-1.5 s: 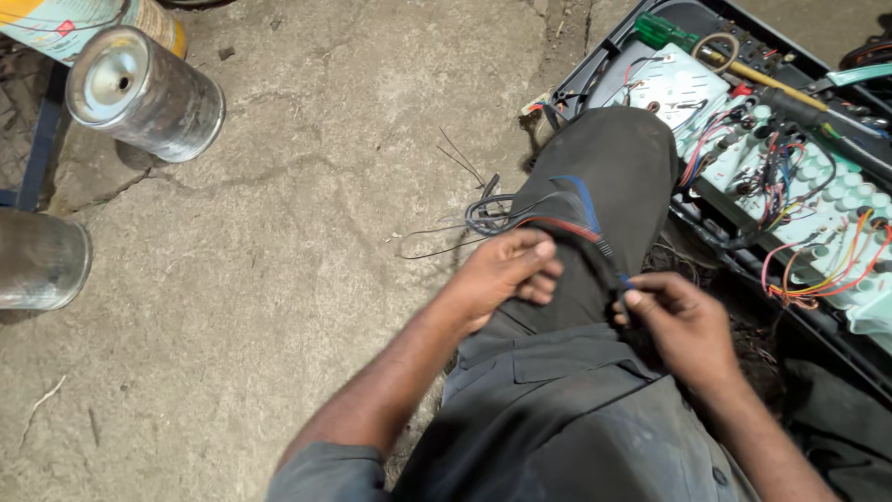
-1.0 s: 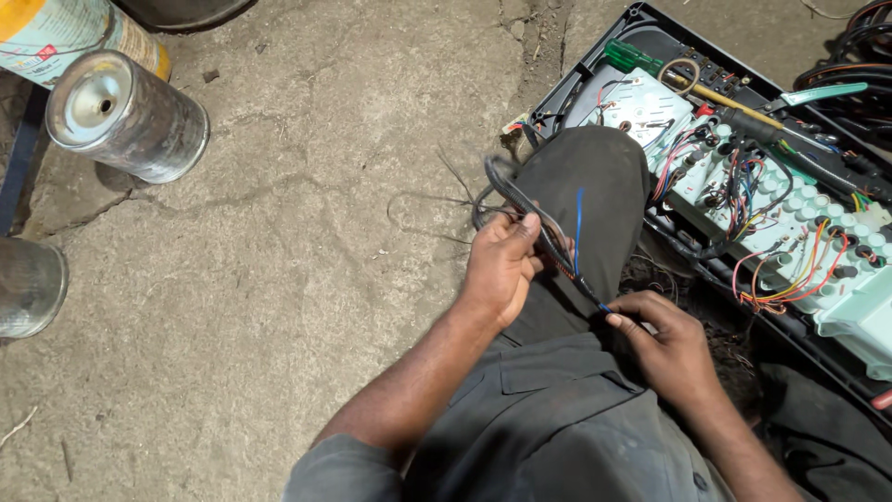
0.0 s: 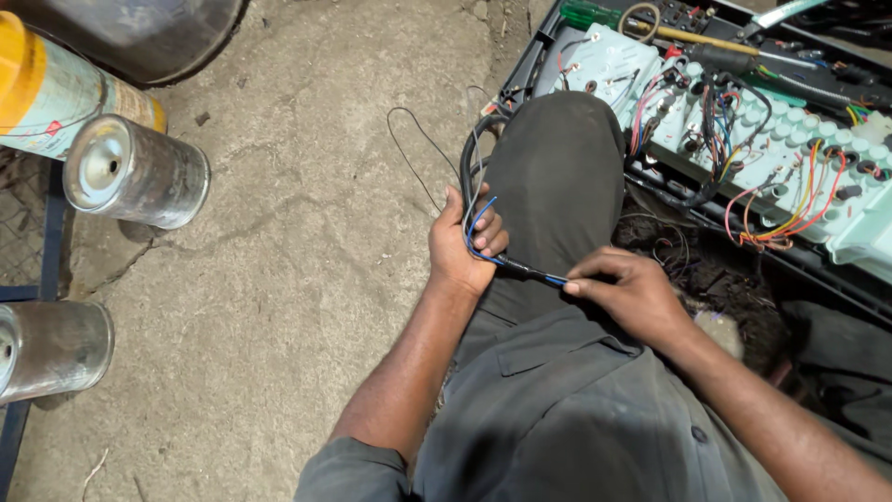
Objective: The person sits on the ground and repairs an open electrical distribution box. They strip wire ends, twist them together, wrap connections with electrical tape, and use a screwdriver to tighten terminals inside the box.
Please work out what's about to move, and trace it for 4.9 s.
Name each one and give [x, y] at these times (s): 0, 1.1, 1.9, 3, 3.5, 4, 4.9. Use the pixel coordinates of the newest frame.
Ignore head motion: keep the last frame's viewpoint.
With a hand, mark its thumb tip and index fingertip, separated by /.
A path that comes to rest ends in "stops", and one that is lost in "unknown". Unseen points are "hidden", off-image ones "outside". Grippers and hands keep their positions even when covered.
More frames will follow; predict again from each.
black-sleeved wiring harness with connector: [468, 195] [445, 178] [362, 156] [326, 167] [606, 158] stops
long thin grey wire: [415, 146] [390, 149] [566, 355] [654, 372] [642, 348] [702, 248] [747, 424]
left hand: [447, 186]/[483, 190] [417, 173]/[459, 176] [309, 170]/[342, 175] [267, 218]/[292, 214] [447, 186]/[467, 174] [779, 8]/[770, 32] [768, 275]/[770, 287]
right hand: [569, 288]/[570, 279] [543, 310]/[561, 303] [671, 433]/[658, 423] outside [780, 393]/[755, 378] [676, 355]/[678, 351] [856, 302]/outside

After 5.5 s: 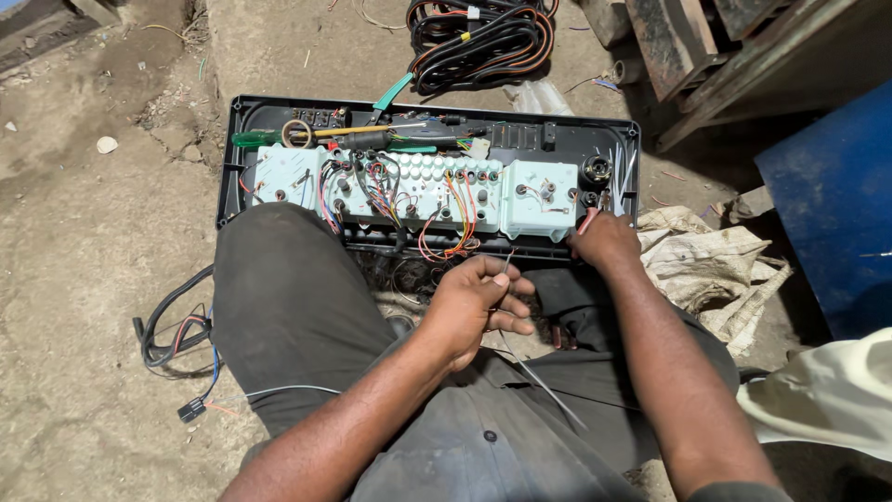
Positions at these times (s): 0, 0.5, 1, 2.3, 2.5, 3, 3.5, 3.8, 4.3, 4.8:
long thin grey wire: [544, 388] [530, 390] [523, 385] [524, 379] [529, 384] [519, 387] [521, 388] stops
left hand: [506, 274]/[517, 271] [505, 275]/[518, 261] [497, 267]/[507, 271] [516, 276]/[520, 279] [517, 281]/[522, 278] [521, 293]/[526, 286] [525, 291]/[529, 282] [525, 291]/[530, 282] [522, 296]/[525, 289] [525, 298]/[523, 288]
right hand: [571, 242]/[599, 226] [588, 222]/[598, 216] [562, 222]/[570, 206] [528, 295]/[524, 287] [535, 293]/[526, 290] [537, 297]/[529, 291] [533, 297]/[529, 291] [535, 297]/[530, 292] [529, 302]/[529, 294] [538, 303]/[533, 305]

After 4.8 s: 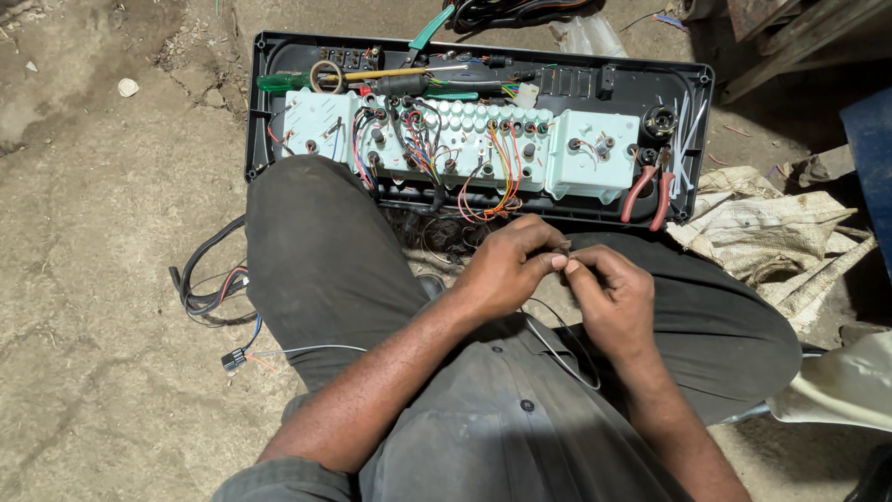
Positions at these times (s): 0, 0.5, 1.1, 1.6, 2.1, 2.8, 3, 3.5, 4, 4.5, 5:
small metal wire terminal: [563, 247] [557, 237] [561, 249] [559, 246] [555, 243] [555, 250] [553, 239] [552, 234] [551, 239] [557, 226] [564, 231]
left hand: [562, 261]/[560, 249] [558, 255]/[557, 255] [560, 263]/[561, 255] [557, 262]/[556, 257] [556, 260]/[554, 254] [552, 262]/[552, 257] [554, 258]/[553, 257] stops
right hand: [575, 266]/[569, 269] [575, 269]/[581, 256] [567, 263]/[559, 261] [567, 266]/[559, 268] [564, 268]/[561, 264] [567, 266]/[555, 283] [564, 267]/[569, 265] [564, 266]/[568, 263] [576, 251]/[557, 256] stops

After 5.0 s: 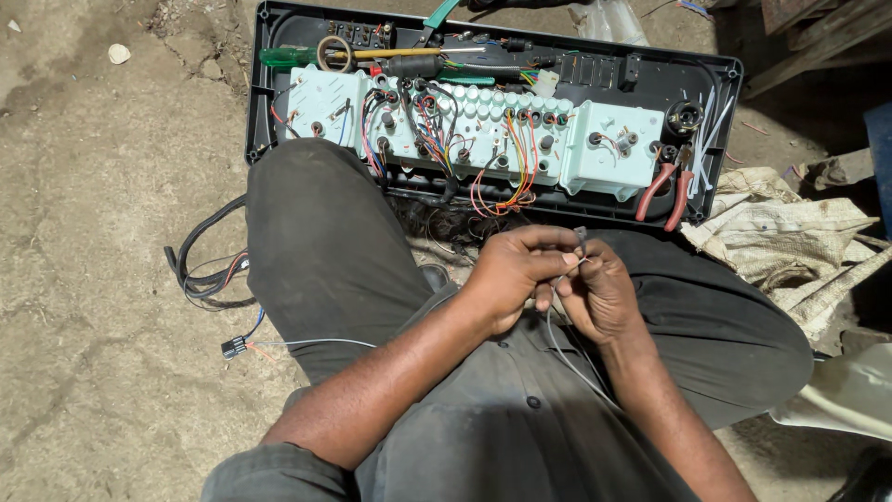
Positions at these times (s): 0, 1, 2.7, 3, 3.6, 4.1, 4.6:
long thin grey wire: [569, 363] [575, 326] [646, 336] [643, 349] [610, 320] [580, 311] [599, 341]
roll of black electrical tape: [334, 54] [343, 53] hidden [600, 230] [602, 234] [608, 230] [580, 225]
small metal wire terminal: [580, 234] hidden [635, 197] [628, 223] hidden hidden [561, 227]
left hand: [568, 256]/[575, 244] [370, 70]/[323, 49] unknown
right hand: [598, 266]/[578, 262] [665, 222]/[660, 229] [638, 233]/[628, 216] [635, 242]/[629, 226] [615, 244]/[613, 225] [595, 249]/[598, 237] [597, 247]/[595, 253]

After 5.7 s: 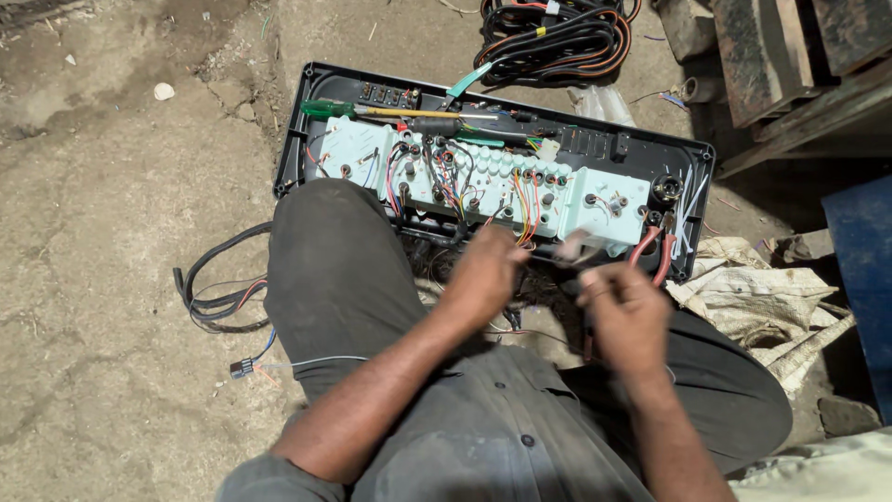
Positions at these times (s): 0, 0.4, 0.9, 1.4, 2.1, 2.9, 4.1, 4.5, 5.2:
long thin grey wire: [557, 342] [565, 352] [568, 356] [415, 345] [411, 340] [410, 337] stops
roll of black electrical tape: [580, 251] [593, 245] [548, 278] [578, 248] [541, 272] [544, 248] [544, 265] [541, 298] [539, 303]
left hand: [519, 259]/[521, 251] [558, 282]/[563, 239] [562, 293]/[561, 274] [562, 262]/[550, 253] [554, 291]/[540, 277] [556, 269]/[542, 256] [554, 273]/[551, 271] [550, 259]/[537, 260] [552, 269]/[546, 271]
right hand: [592, 279]/[591, 284] [597, 279]/[588, 286] [582, 275]/[580, 279] [569, 286]/[571, 281] [564, 283]/[567, 274] [554, 285]/[551, 280] [565, 268]/[558, 290] [547, 297]/[559, 273] [562, 300]/[571, 284]

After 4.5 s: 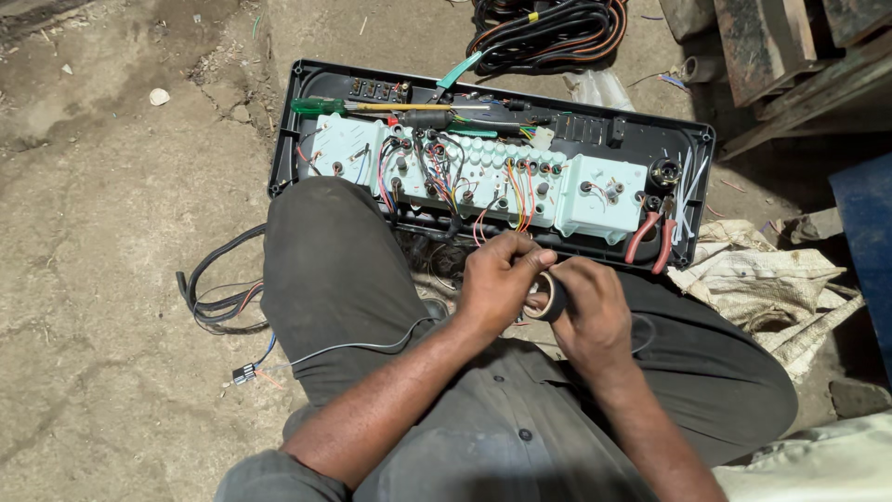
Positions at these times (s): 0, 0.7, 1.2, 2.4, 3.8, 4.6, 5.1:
long thin grey wire: [411, 332] [410, 333] [409, 334] [405, 338] [570, 332] [580, 331] [582, 329]
roll of black electrical tape: [541, 296] [540, 300] [542, 289] [542, 300] [375, 104] stops
small metal wire terminal: hidden hidden hidden hidden [590, 266] [601, 263] [607, 262]
left hand: [550, 256]/[538, 257] [553, 266]/[547, 268] [546, 265]/[540, 268] [544, 286]/[545, 280] [538, 205]/[536, 198] [605, 193]/[607, 194] [619, 173]/[621, 159]
right hand: [548, 295]/[559, 270] [564, 297]/[572, 281] [557, 293]/[566, 273] [557, 275]/[559, 275] [581, 278]/[580, 273] [590, 278]/[589, 272] [601, 278]/[593, 274]

